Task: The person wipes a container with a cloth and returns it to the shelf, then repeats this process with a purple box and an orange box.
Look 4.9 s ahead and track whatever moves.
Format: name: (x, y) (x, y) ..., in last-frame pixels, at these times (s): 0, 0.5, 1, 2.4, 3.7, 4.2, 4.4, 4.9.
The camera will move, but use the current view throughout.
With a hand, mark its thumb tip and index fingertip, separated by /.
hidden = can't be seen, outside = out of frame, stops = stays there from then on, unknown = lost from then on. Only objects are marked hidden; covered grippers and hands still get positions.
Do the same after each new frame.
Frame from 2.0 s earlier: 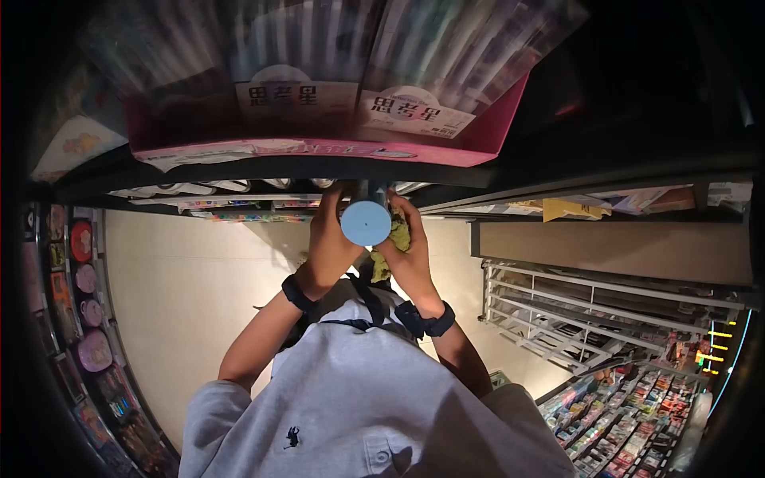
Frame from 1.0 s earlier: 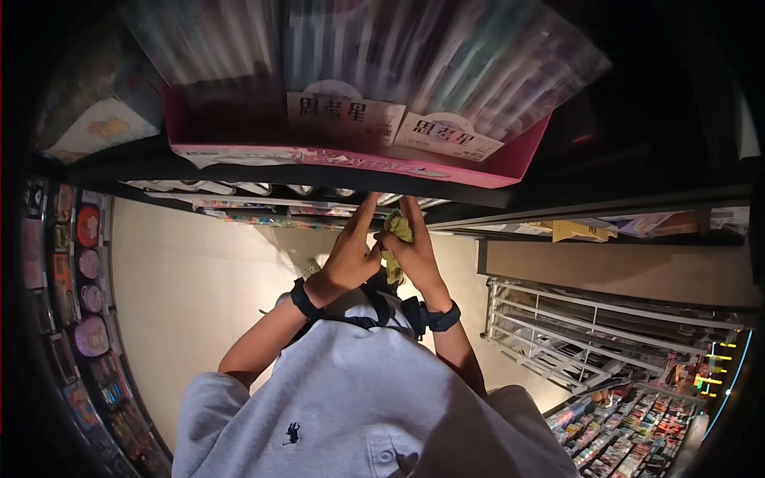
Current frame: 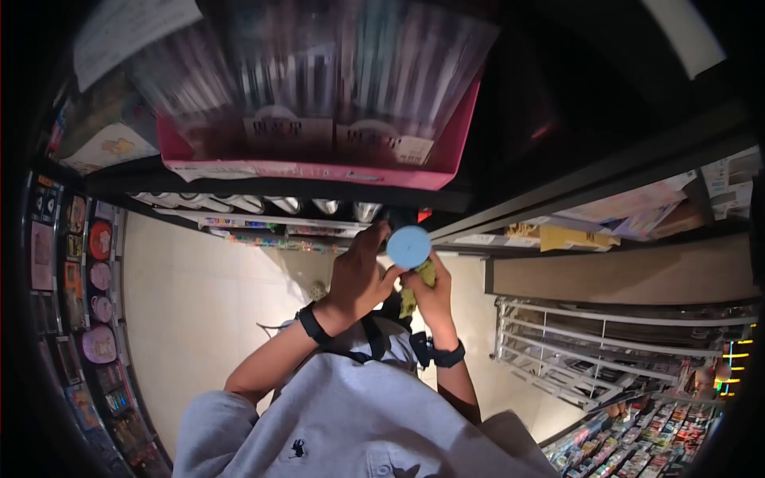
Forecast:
green cloth: (417, 284) (430, 297) (363, 305) (406, 278) (399, 270) (367, 261) (368, 267) (394, 273)
slim tube with blue lid: (408, 244) (374, 286) (312, 319) (411, 231) (398, 213) stops
clear pen jar with labeled lid: (326, 207) (326, 207) (326, 207) (326, 207) (326, 207) (329, 227) (322, 241) (294, 270)
left hand: (395, 269)/(383, 228) (397, 301)/(369, 252) (323, 345)/(318, 286) (399, 251)/(384, 216) (332, 238)/(316, 202) (323, 246)/(300, 209) (326, 252)/(297, 215) (313, 304)/(269, 242)
right hand: (407, 278)/(415, 239) (402, 322)/(454, 247) (333, 333)/(346, 277) (399, 267)/(407, 235) (386, 269)/(397, 243) (355, 262)/(351, 233) (357, 269)/(353, 246) (407, 264)/(399, 257)

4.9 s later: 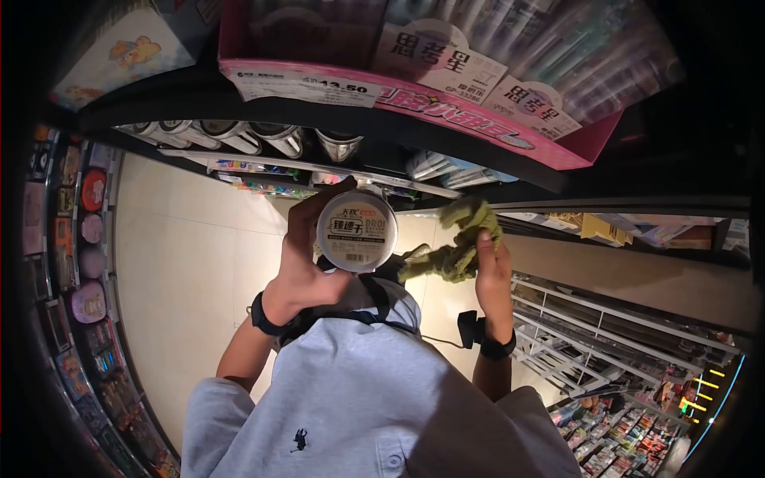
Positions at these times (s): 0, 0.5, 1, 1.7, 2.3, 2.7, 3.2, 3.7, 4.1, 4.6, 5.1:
green cloth: (460, 241) (479, 243) (428, 270) (455, 217) (402, 244) (389, 270) (435, 266) (394, 244) (405, 227) (399, 221) (378, 224)
clear pen jar with labeled lid: (356, 231) (397, 243) (372, 241) (382, 232) (334, 226) (328, 267) (386, 242) (387, 192) (399, 160) (391, 151) (391, 151)
clear pen jar with labeled lid: (339, 146) (339, 146) (339, 146) (339, 146) (339, 146) (339, 146) (339, 146) (339, 146) (339, 146) (339, 146) (345, 167)
left hand: (375, 272)/(331, 194) (416, 304)/(367, 202) (383, 307)/(345, 196) (341, 272)/(355, 184) (350, 281)/(335, 199) (354, 324)/(326, 211) (388, 265)/(381, 201) (379, 208)/(374, 161) (381, 195)/(363, 146) (362, 193)/(346, 150) (344, 194)/(305, 155)
right hand: (480, 234)/(464, 224) (452, 273)/(462, 226) (417, 307)/(439, 230) (463, 244)/(431, 218) (387, 290)/(417, 228) (361, 289)/(396, 219) (431, 271)/(429, 223) (392, 243)/(411, 190) (397, 227)/(421, 168) (395, 219)/(414, 166) (371, 225)/(373, 191)

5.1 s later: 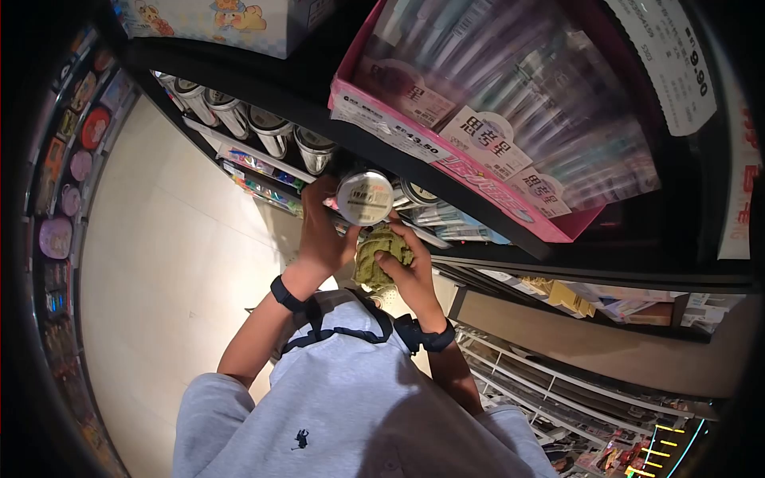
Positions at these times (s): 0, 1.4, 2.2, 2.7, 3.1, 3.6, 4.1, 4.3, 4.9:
green cloth: (381, 256) (341, 260) (355, 240) (350, 240) (328, 236) (345, 233) (390, 292) (397, 264) (299, 232)
clear pen jar with labeled lid: (365, 198) (352, 212) (370, 176) stops
clear pen jar with labeled lid: (316, 151) (316, 151) (316, 151) (316, 151) (317, 148) (295, 190) (348, 286) (345, 285) (320, 184)
left hand: (356, 222)/(335, 177) (336, 227)/(346, 177) (361, 204)/(349, 160) (352, 210)/(339, 167) (300, 188)/(297, 145) (299, 214)/(283, 164) (341, 302)/(338, 249) (331, 314)/(339, 261) (294, 208)/(302, 162)
right hand: (376, 256)/(384, 226) (340, 248)/(357, 220) (352, 226)/(388, 185) (351, 224)/(385, 187) (322, 230)/(344, 190) (350, 227)/(364, 198) (387, 310)/(395, 254) (398, 267)/(409, 241) (301, 227)/(333, 194)

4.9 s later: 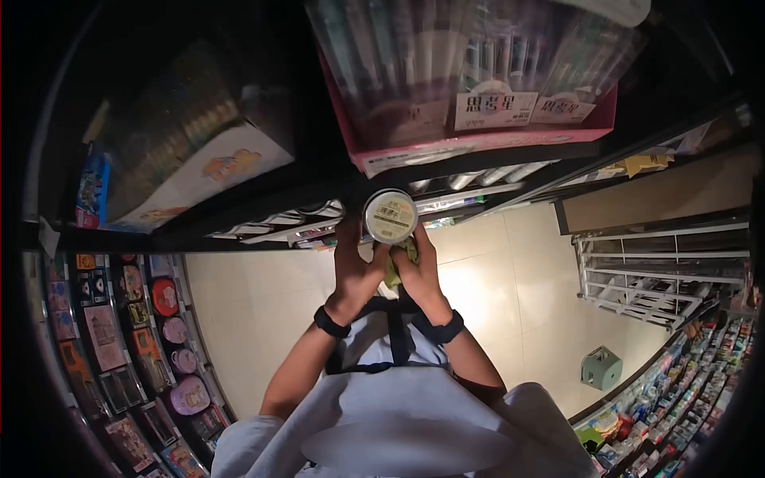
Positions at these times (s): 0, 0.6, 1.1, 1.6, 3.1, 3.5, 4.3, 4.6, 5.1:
green cloth: (399, 259) (387, 231) (394, 235) (364, 245) (383, 260) (368, 270) (352, 251) (352, 264) (322, 267)
clear pen jar with labeled lid: (390, 216) (377, 202) (372, 194) stops
clear pen jar with labeled lid: (319, 210) (319, 210) (319, 210) (322, 220) (338, 284) (323, 244) (325, 210) (322, 205) (322, 205)
clear pen jar with labeled lid: (283, 221) (283, 221) (283, 221) (283, 221) (283, 221) (283, 221) (283, 221) (283, 221) (278, 244)
left hand: (383, 245)/(363, 209) (376, 216)/(360, 191) (330, 244)/(333, 224) (331, 241)/(315, 214) (334, 318)/(312, 265) (324, 262)/(302, 224) (336, 234)/(298, 204) (290, 246)/(266, 226) (294, 253)/(257, 229)
right hand: (398, 255)/(404, 213) (389, 227)/(399, 190) (398, 231)/(397, 200) (374, 238)/(365, 204) (382, 245)/(373, 232) (355, 264)/(353, 228) (339, 240)/(346, 199) (339, 258)/(336, 220) (312, 265)/(305, 228)

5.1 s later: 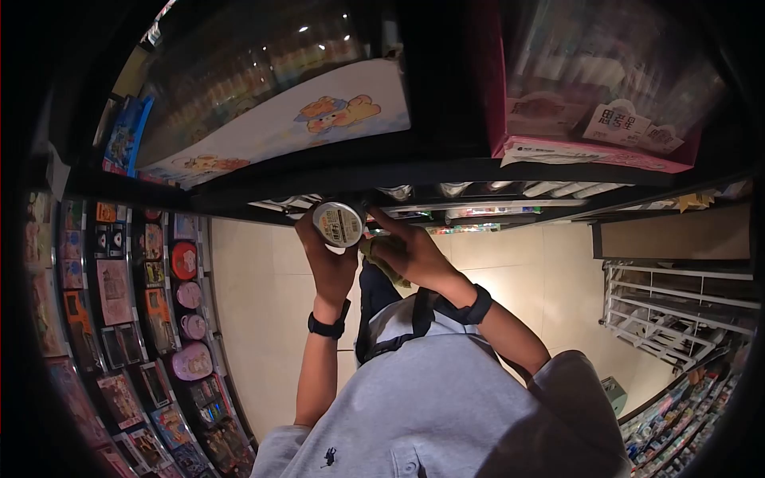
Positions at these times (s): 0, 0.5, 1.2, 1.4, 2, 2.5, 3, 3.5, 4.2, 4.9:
green cloth: (386, 256) (368, 292) (351, 314) (357, 282) (360, 247) (358, 241) (360, 251) (332, 261) (336, 262) (355, 266)
clear pen jar with labeled lid: (339, 223) (337, 303) (308, 275) (324, 239) (336, 203) (322, 196) stops
clear pen jar with labeled lid: (300, 203) (300, 203) (300, 203) (300, 203) (300, 203) (300, 203) (299, 204) (304, 250) (286, 271) (304, 287)
left hand: (352, 236)/(316, 204) (377, 327)/(319, 273) (342, 290)/(289, 242) (343, 251)/(305, 211) (347, 219)/(327, 195) (325, 231)/(315, 212) (311, 231)/(271, 205) (317, 258)/(277, 227) (264, 318)/(262, 248) (308, 327)/(283, 259)
right hand: (376, 253)/(373, 211) (374, 296)/(363, 265) (352, 298)/(356, 257) (356, 262)/(363, 223) (360, 221)/(376, 181) (358, 229)/(373, 192) (360, 235)/(366, 208) (336, 243)/(328, 225) (335, 239)/(331, 239) (344, 242)/(333, 243)

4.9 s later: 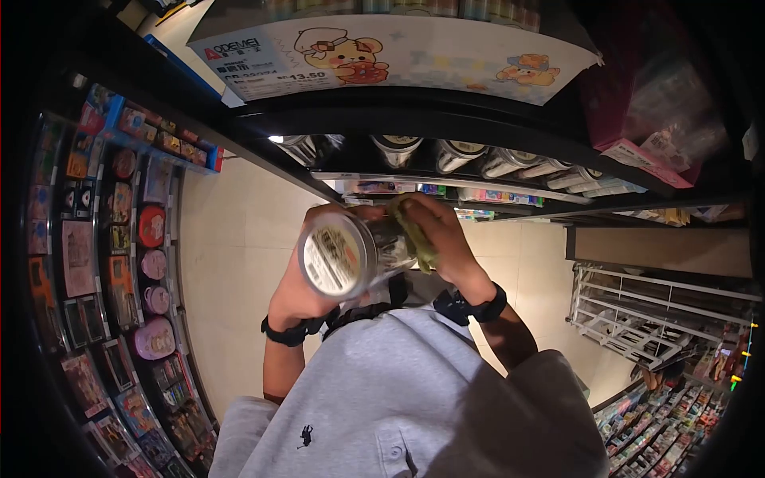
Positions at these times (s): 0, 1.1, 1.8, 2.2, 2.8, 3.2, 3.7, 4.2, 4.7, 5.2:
green cloth: (414, 231) (391, 248) (422, 250) (414, 237) (381, 234) (373, 215) (370, 224) (396, 243) (449, 277) (567, 283)
clear pen jar with labeled lid: (353, 251) (356, 253) (340, 221) (346, 232) (344, 180) (332, 162) (343, 154) (350, 150) stops
left hand: (372, 297)/(352, 213) (369, 275)/(345, 216) (374, 255)/(299, 199) (375, 260)/(346, 205) (348, 207)/(321, 164) (350, 183)/(323, 159) (355, 183)/(319, 147) (354, 192)/(328, 155) (381, 227)/(381, 214) (596, 221)/(603, 189)
right hand: (405, 204)/(389, 204) (393, 210)/(385, 198) (409, 233)/(404, 199) (402, 223)/(393, 194) (368, 216)/(373, 168) (362, 203)/(372, 153) (362, 205)/(367, 153) (390, 225)/(397, 187) (446, 261)/(445, 239) (567, 270)/(563, 258)

